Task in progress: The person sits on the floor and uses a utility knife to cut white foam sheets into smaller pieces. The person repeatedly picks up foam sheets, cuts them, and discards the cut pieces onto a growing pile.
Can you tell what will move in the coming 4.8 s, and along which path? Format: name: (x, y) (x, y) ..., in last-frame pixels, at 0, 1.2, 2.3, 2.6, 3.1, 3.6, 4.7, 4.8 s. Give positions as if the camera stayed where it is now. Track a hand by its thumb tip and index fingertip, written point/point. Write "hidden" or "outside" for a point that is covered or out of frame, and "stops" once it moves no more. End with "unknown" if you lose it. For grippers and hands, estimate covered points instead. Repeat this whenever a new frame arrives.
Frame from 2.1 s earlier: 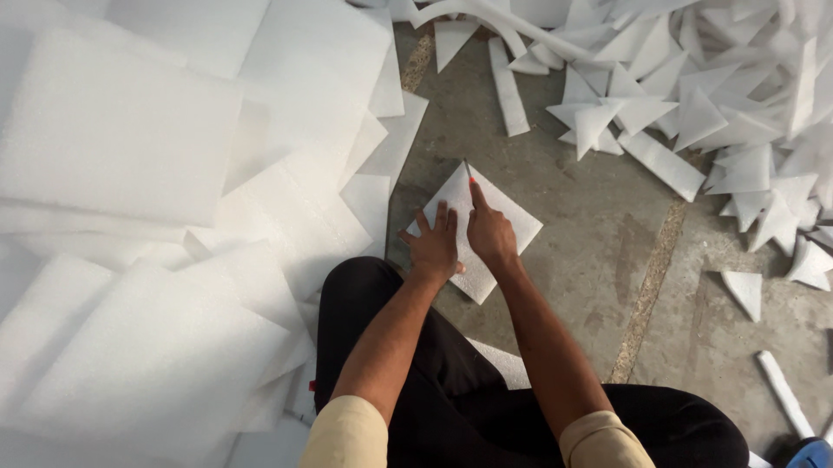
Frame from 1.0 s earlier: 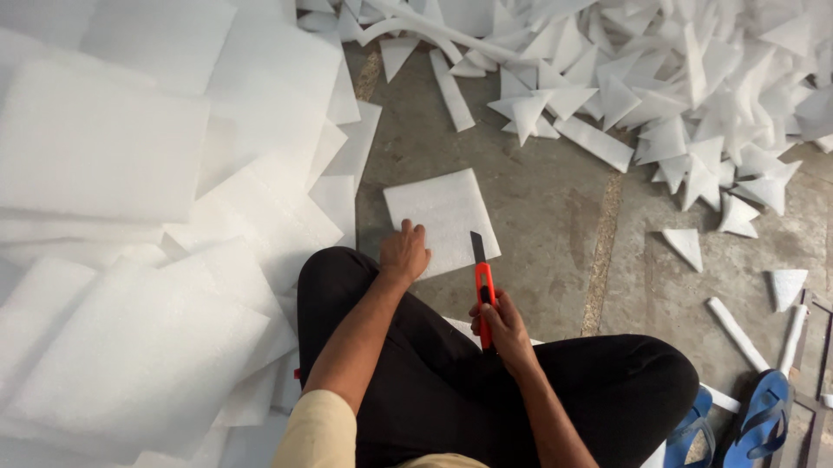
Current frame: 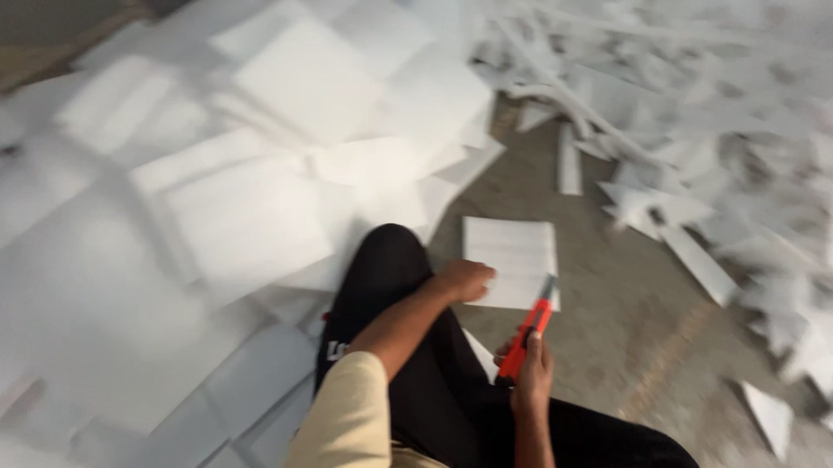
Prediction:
orange utility knife: (528, 334) (528, 243) (509, 363) (523, 305) (531, 249) (519, 305) (527, 239) (526, 237)
left hand: (485, 290)/(492, 279) (487, 293)/(504, 247) (492, 297)/(506, 251) (501, 295)/(502, 254) (500, 296)/(507, 250) (500, 294)/(508, 250) (502, 286)/(511, 245) (501, 285)/(511, 246)
right hand: (540, 335)/(521, 333) (525, 279)/(534, 245) (510, 400)/(516, 359) (520, 343)/(531, 309) (525, 281)/(537, 250) (516, 342)/(526, 305) (520, 270)/(535, 240) (519, 267)/(533, 236)

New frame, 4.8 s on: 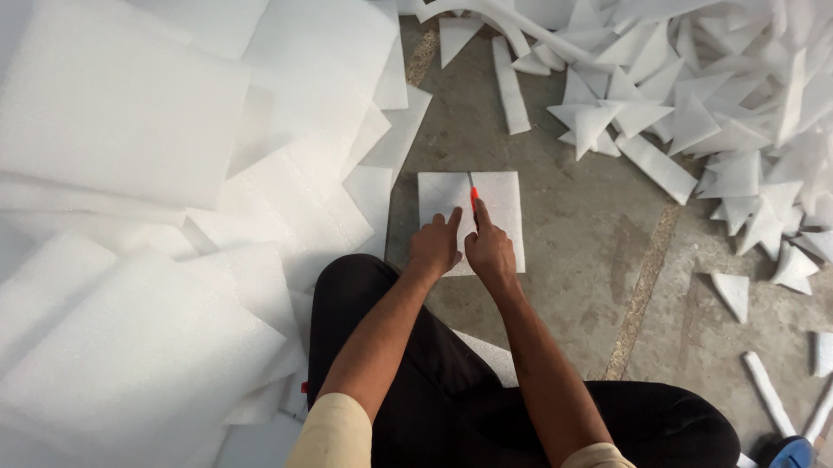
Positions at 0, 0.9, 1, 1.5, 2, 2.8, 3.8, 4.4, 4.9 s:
orange utility knife: (474, 199) (515, 295) (529, 270) (537, 258) (520, 260) (504, 270) (529, 269) (620, 291) (581, 291)
white square foam sheet: (471, 222) (466, 234) (474, 242) (476, 257) (484, 252) (479, 299) (505, 323) hidden hidden
white square foam sheet: (120, 107) (120, 107) (120, 107) (120, 107) (120, 107) (120, 107) (120, 107) (120, 107) (147, 110)
left hand: (458, 255)/(457, 208) (461, 255)/(447, 229) (456, 250)/(446, 231) (450, 243)/(438, 227) (483, 247)/(480, 233) (484, 286)/(482, 270) (509, 329)/(515, 279) (622, 97)/(628, 12) (304, 171)/(282, 134)
right hand: (474, 235)/(481, 195) (510, 328)/(517, 311) (520, 303)/(522, 293) (517, 268)/(513, 266) (498, 268)/(501, 260) (485, 290)/(507, 261) (522, 284)/(531, 280) (598, 294)/(603, 286) (563, 303)/(568, 292)

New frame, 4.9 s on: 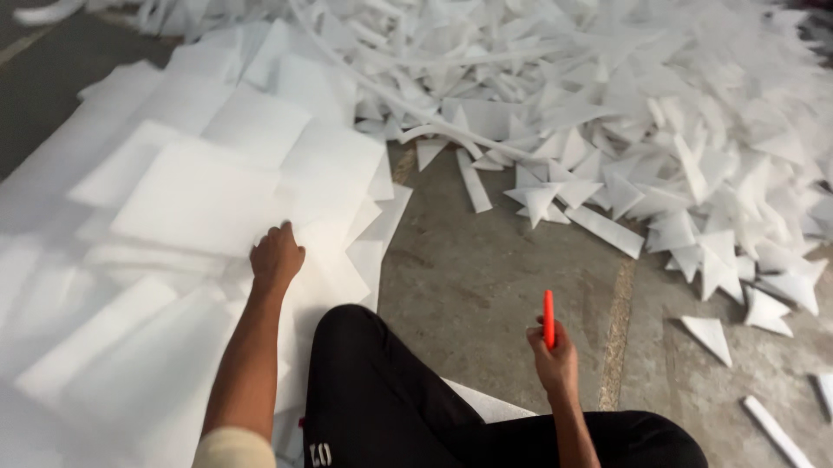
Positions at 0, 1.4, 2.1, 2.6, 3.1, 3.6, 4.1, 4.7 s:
orange utility knife: (549, 319) (553, 312) (444, 251) (437, 237) (464, 333) (471, 317) (458, 237) (470, 303)
white square foam sheet: (202, 198) (441, 305) (435, 265) (429, 260) (430, 262) (448, 269) (444, 256) (445, 259)
left hand: (308, 245)/(292, 219) (448, 294)/(429, 261) (431, 302)/(427, 255) (434, 309)/(427, 252) (434, 311)/(427, 253) (439, 292)/(440, 279) (448, 300)/(444, 263) (448, 299)/(444, 263)
right hand: (534, 330)/(541, 322) (544, 325)/(543, 325) (450, 280)/(450, 251) (444, 258)/(442, 235) (472, 361)/(468, 329) (476, 344)/(477, 314) (461, 259)/(462, 235) (477, 328)/(474, 300)

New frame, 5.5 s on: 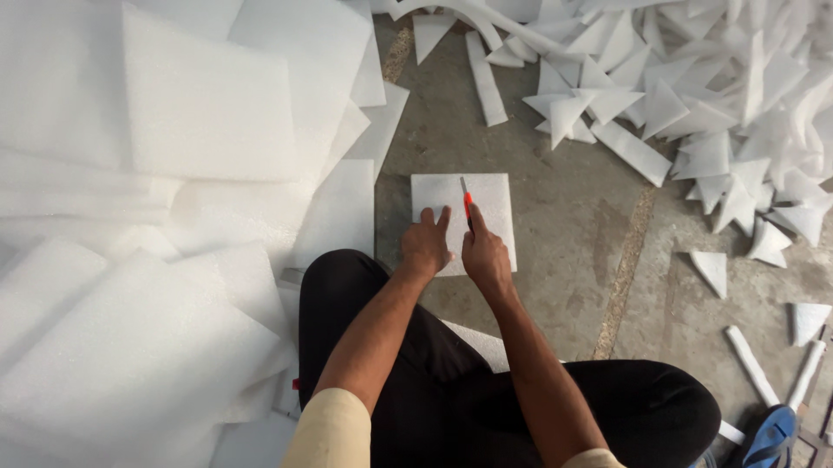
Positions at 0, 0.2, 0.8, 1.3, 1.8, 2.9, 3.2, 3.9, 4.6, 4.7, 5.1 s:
orange utility knife: (467, 205) (466, 198) (478, 313) (470, 264) (459, 196) (518, 258) (517, 251) (500, 255) (505, 271) (501, 280) (567, 260)
white square foam sheet: (463, 224) (464, 223) (463, 222) (458, 222) (457, 221) (475, 255) (469, 266) (466, 263) (478, 307) (477, 302) (435, 224)
left hand: (453, 257)/(445, 206) (454, 256)/(445, 205) (448, 248)/(442, 207) (446, 245)/(439, 221) (447, 245)/(443, 201) (434, 257)/(436, 235) (450, 248)/(433, 222) (460, 247)/(463, 228) (472, 313)/(478, 286) (473, 312)/(478, 283) (441, 230)/(438, 217)
right hand: (470, 235)/(476, 204) (468, 225)/(474, 193) (481, 346)/(481, 307) (472, 295)/(479, 263) (460, 224)/(466, 192) (510, 270)/(515, 260) (498, 266)/(495, 266) (473, 270)/(470, 269) (484, 310)/(503, 275) (482, 314)/(496, 285) (527, 271)/(541, 274)

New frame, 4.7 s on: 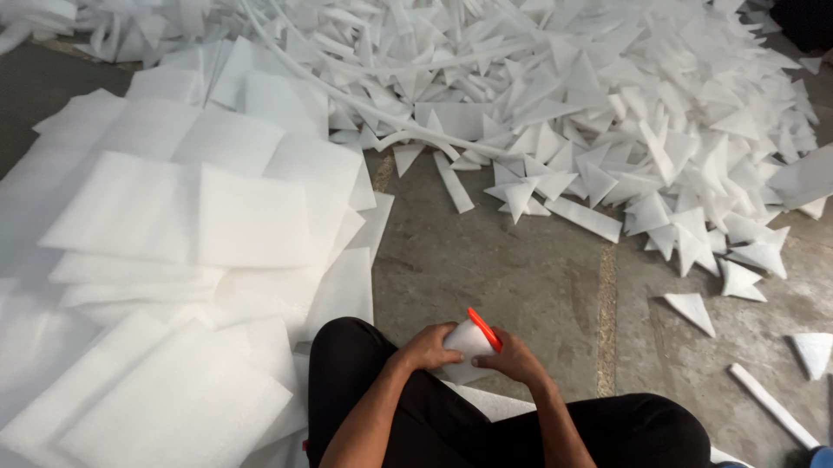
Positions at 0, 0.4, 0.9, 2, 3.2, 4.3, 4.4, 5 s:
orange utility knife: (483, 328) (539, 304) (558, 309) (529, 313) (594, 316) (446, 275) (441, 260) (435, 247)
white square foam sheet: (466, 351) (422, 292) (481, 371) hidden hidden hidden hidden hidden
white square foam sheet: (254, 218) (254, 218) (254, 218) (324, 203) (509, 330) (447, 292) stops
left hand: (462, 359)/(465, 335) (425, 294)/(424, 287) (479, 375)/(485, 336) (295, 212)/(279, 207) (467, 285)/(468, 291) (430, 324)/(425, 284) (431, 326)/(426, 280) (436, 324)/(426, 275)
right hand: (471, 359)/(481, 334) (506, 319)/(522, 323) (544, 315)/(548, 316) (513, 326)/(512, 315) (569, 318)/(566, 321) (451, 302)/(452, 272) (447, 288)/(447, 261) (440, 269)/(441, 245)

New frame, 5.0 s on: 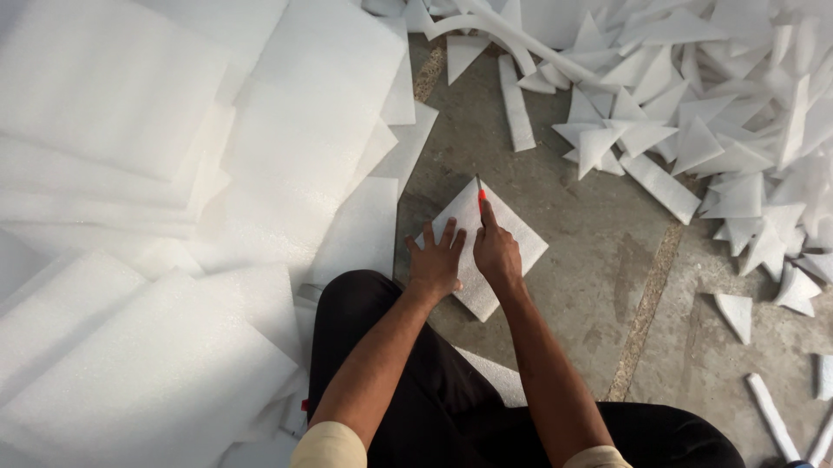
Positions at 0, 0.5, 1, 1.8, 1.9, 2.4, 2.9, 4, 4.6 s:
orange utility knife: (482, 200) (488, 281) (499, 339) (482, 198) (482, 206) (492, 365) (490, 246) (495, 346) (487, 234)
left hand: (458, 288)/(461, 229) (460, 287)/(464, 231) (461, 273)/(461, 249) (462, 289)/(458, 229) (462, 289)/(458, 229) (465, 290)/(461, 235) (464, 291)/(462, 232) (457, 274)/(453, 266) (462, 278)/(464, 229)
right hand: (481, 229)/(490, 198) (494, 312)/(493, 278) (503, 373)/(509, 333) (483, 225)/(487, 194) (485, 234)/(488, 204) (500, 394)/(500, 356) (490, 277)/(498, 243) (498, 380)/(506, 343) (487, 267)/(496, 235)

